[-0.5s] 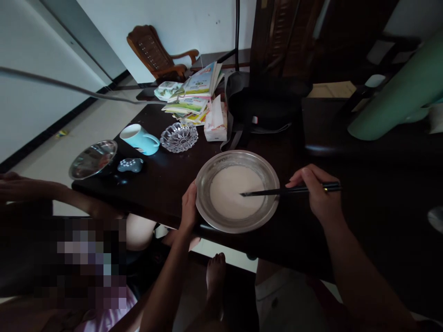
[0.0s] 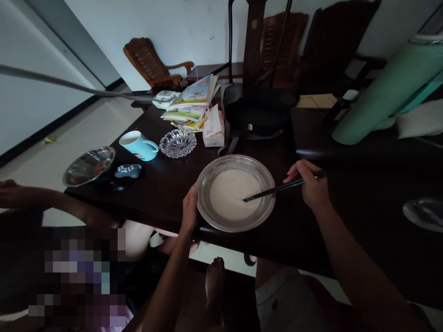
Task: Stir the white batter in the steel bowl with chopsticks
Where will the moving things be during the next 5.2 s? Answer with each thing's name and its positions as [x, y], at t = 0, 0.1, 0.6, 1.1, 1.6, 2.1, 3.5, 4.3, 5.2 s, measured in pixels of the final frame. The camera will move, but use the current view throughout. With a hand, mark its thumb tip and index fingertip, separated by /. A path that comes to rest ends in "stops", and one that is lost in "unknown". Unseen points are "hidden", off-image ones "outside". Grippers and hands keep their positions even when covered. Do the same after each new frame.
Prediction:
pair of black chopsticks: [284, 186] [275, 191] [273, 185] [274, 194] [269, 198] [267, 192] [277, 194] [272, 196] [271, 190]
right hand: [293, 163]/[285, 177] [283, 166]/[277, 179] [281, 167]/[280, 180] [285, 180]/[281, 194] [280, 187]/[275, 198] [277, 189]/[273, 196] [286, 181]/[279, 194] [282, 184]/[277, 195] [280, 185]/[275, 193]

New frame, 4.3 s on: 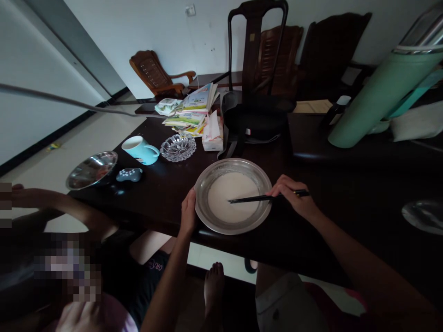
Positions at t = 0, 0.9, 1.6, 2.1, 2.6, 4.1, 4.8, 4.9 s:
pair of black chopsticks: [269, 197] [267, 192] [268, 192] [276, 192] [270, 196] [269, 191] [268, 192] [276, 191]

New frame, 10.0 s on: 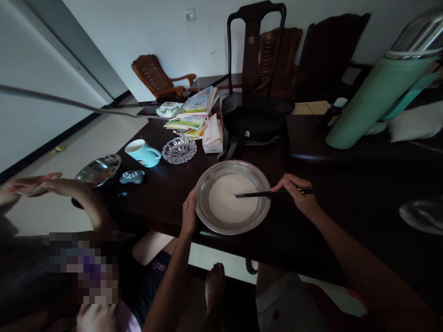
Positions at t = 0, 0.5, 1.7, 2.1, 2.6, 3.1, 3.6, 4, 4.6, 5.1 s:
pair of black chopsticks: [274, 193] [266, 197] [273, 194] [272, 196] [266, 193] [274, 193] [267, 198] [265, 198] [271, 198] [267, 193]

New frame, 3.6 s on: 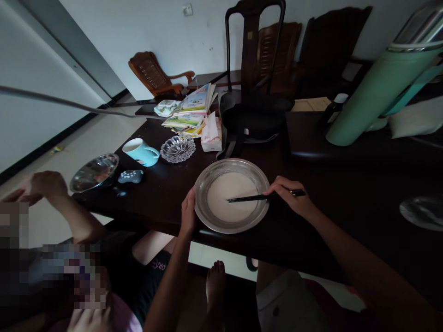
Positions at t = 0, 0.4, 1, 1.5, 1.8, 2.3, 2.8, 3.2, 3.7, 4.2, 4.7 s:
pair of black chopsticks: [267, 196] [265, 197] [271, 197] [267, 192] [264, 195] [274, 193] [267, 198] [265, 193] [274, 191] [267, 196] [269, 189]

